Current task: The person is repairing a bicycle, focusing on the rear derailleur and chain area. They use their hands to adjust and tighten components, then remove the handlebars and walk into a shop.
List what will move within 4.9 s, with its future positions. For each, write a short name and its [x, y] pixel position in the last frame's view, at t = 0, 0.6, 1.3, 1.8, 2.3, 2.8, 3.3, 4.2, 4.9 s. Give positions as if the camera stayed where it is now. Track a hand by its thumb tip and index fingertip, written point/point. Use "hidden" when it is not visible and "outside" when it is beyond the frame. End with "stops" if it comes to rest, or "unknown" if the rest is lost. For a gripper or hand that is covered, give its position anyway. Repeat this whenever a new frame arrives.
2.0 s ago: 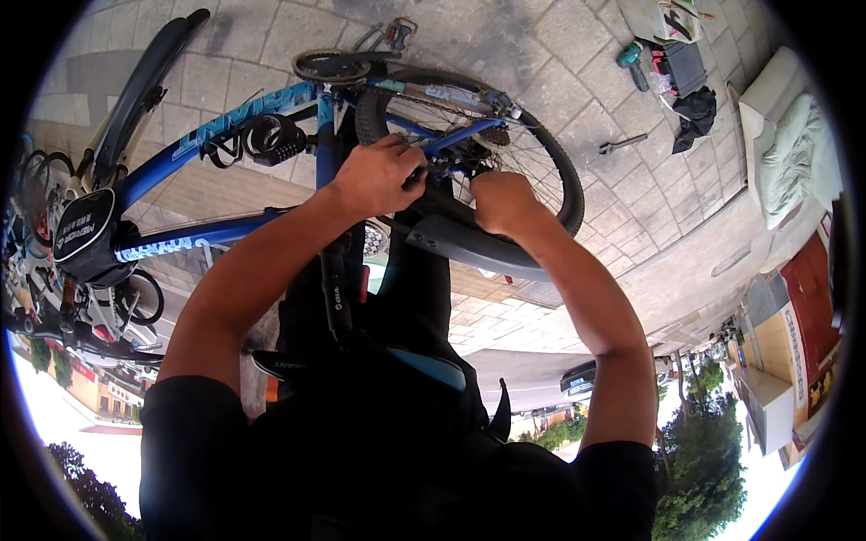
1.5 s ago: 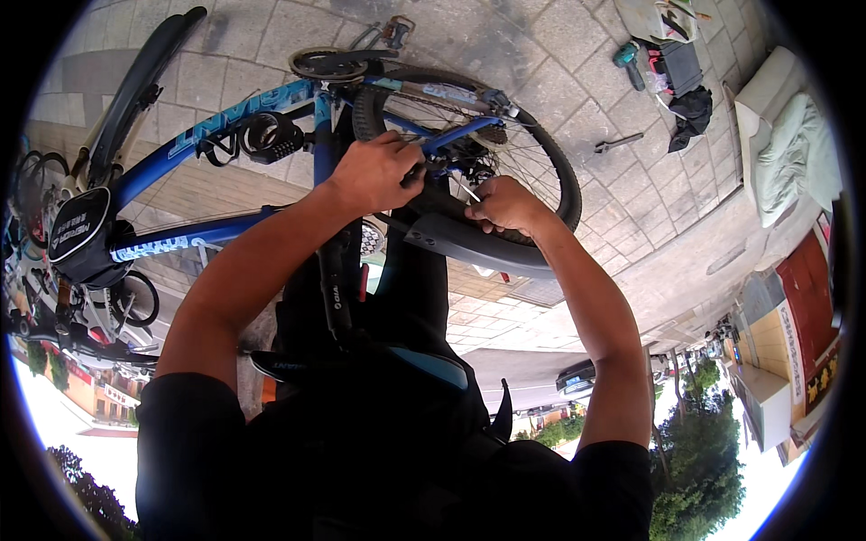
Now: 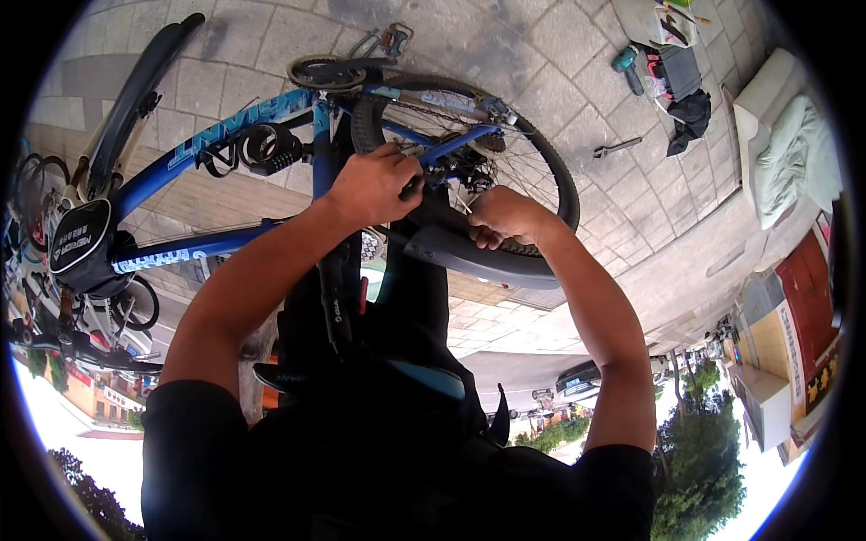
silver hex key: [470, 214] [474, 201] [478, 187] [469, 188] [465, 204] [469, 197] [472, 203] stops
right hand: [470, 222]/[473, 232] [474, 222]/[482, 214] [477, 221]/[479, 209] [478, 217]/[475, 205] [467, 208]/[470, 217] [472, 204]/[479, 206] [468, 219]/[474, 228] [475, 213]/[479, 215] [476, 222]/[484, 217]

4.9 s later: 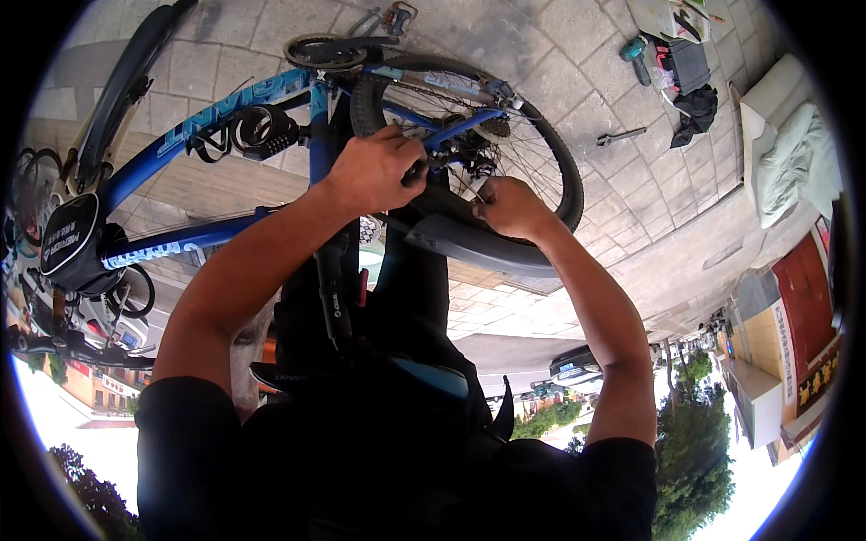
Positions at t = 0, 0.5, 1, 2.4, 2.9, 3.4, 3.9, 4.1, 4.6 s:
silver hex key: [476, 195] [479, 175] [471, 197] [448, 159] [451, 162] [451, 163] [452, 165] [450, 159] [450, 166]
right hand: [480, 209]/[488, 205] [483, 217]/[484, 204] [477, 204]/[483, 216] [452, 177]/[462, 174] stops

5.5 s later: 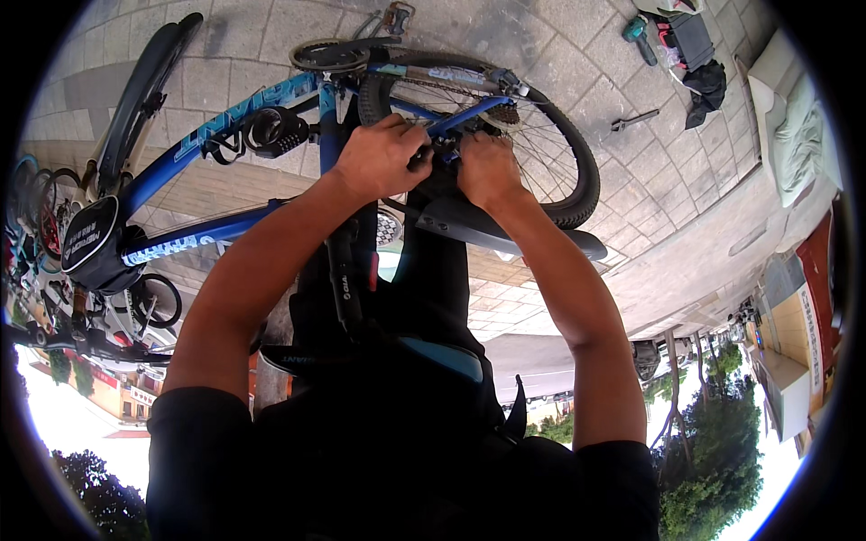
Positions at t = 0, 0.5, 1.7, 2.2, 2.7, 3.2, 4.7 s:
silver hex key: hidden hidden [485, 166] [485, 165] [486, 158] [448, 137] [450, 122]
black V-brake arm with pad: [418, 158] [422, 154] hidden hidden [424, 150] [417, 144] [421, 141]
left hand: [424, 154]/[419, 145] [426, 149]/[420, 140] [423, 156]/[422, 143] [442, 145]/[429, 137] [414, 152]/[421, 140] stops
right hand: [458, 162]/[469, 154] [460, 160]/[471, 152] [478, 168]/[487, 172] [476, 164]/[483, 166] [484, 154]/[484, 164] [445, 144]/[450, 143] [450, 124]/[445, 130]

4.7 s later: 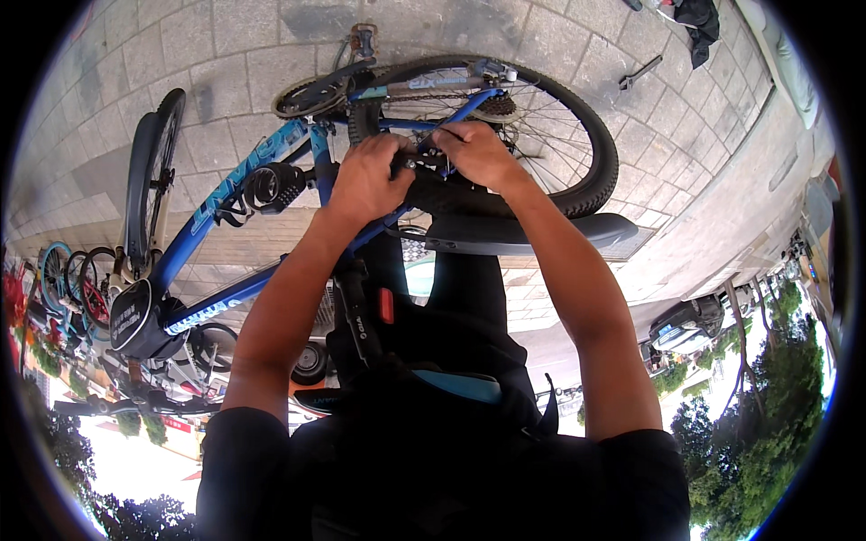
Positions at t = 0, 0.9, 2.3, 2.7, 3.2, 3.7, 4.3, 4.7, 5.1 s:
silver hex key: [438, 133] [386, 149] [395, 164] [412, 200] [425, 165] [422, 190] [421, 180] [421, 185] hidden
black V-brake arm with pad: [413, 161] hidden [420, 169] [434, 167] [439, 159] [438, 168] [436, 167] [439, 164] [389, 149]
left hand: [406, 170]/[407, 149] [382, 112]/[423, 145] [401, 159]/[388, 167] [416, 197]/[403, 190] [421, 173]/[410, 167] [420, 188]/[405, 186] [419, 181]/[407, 180] [422, 180]/[408, 182] [398, 170]/[385, 164]
right hand: [438, 135]/[437, 141] [396, 199]/[383, 173] [421, 169]/[442, 168] [448, 172]/[448, 150] [453, 172]/[455, 157] [460, 169]/[456, 156] [457, 170]/[457, 156] [458, 170]/[458, 158] [421, 162]/[419, 161]

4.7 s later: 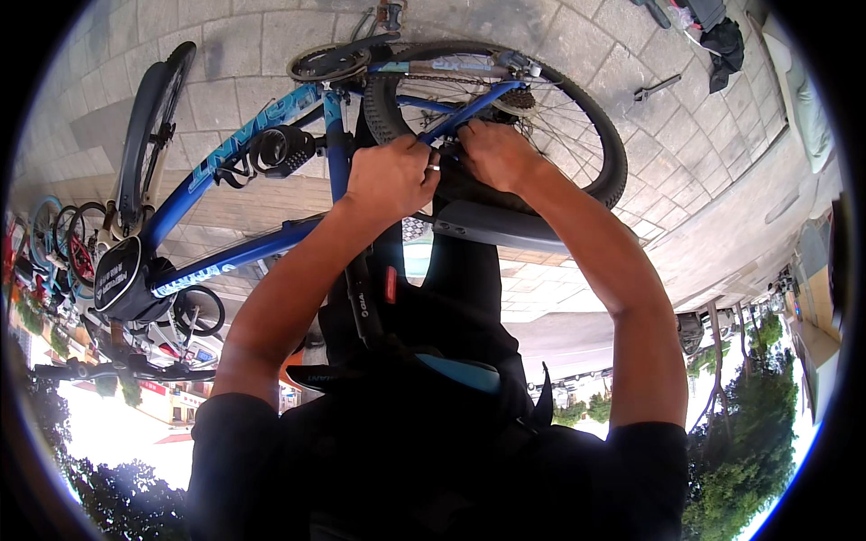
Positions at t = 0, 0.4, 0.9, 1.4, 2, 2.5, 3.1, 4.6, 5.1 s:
silver hex key: [433, 166] hidden hidden hidden [417, 166] [441, 145] [331, 255] [472, 283] [431, 166]
black V-brake arm with pad: [451, 147] [400, 126] [396, 112] [392, 98] [433, 151] [455, 144] [559, 224] [482, 286] [485, 254]
left hand: [434, 161]/[420, 162] [410, 148]/[396, 140] [385, 125]/[373, 114] [402, 141]/[391, 137] [433, 165]/[419, 161] [454, 155]/[425, 156] [296, 208]/[377, 221] [484, 289]/[480, 283] [439, 171]/[434, 171]
right hand: [469, 155]/[470, 144] [431, 143]/[428, 142] [386, 103]/[386, 98] [414, 130]/[411, 125] [463, 158]/[460, 156] [475, 149]/[478, 145] [550, 245]/[558, 241] [466, 295]/[464, 295] [477, 255]/[470, 261]

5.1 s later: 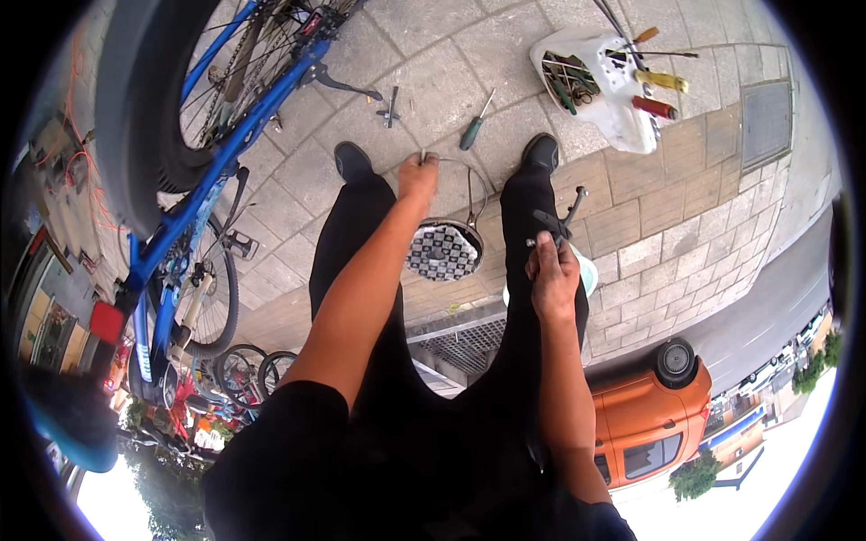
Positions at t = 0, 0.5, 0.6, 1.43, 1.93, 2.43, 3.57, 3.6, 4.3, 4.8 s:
silver hex key: [422, 156] [406, 108] [411, 108] [204, 314] [106, 406] [128, 406] hidden hidden hidden hidden
black V-brake arm with pad: [559, 223] [542, 194] [538, 193] [354, 352] [240, 524] [278, 510] [538, 299] [534, 295] [504, 368] [721, 495]
black V-brake arm with pad: [390, 108] [390, 108] [390, 108] [390, 108] hidden hidden [384, 113] [382, 112] [471, 249] [676, 536]
left hand: [436, 155]/[438, 160] [414, 107]/[404, 109] [417, 109]/[408, 111] [202, 273]/[238, 301] [65, 393]/[87, 425] [98, 407]/[130, 444] [393, 141]/[390, 137] [391, 138]/[388, 133] [460, 262]/[458, 250] [622, 534]/[607, 492]
right hand: [543, 232]/[541, 251] [525, 212]/[522, 207] [519, 208]/[516, 203] [470, 439]/[486, 396] outside outside/[432, 528] [533, 318]/[519, 312] [530, 313]/[516, 306] [493, 394]/[489, 364] outside/[647, 517]

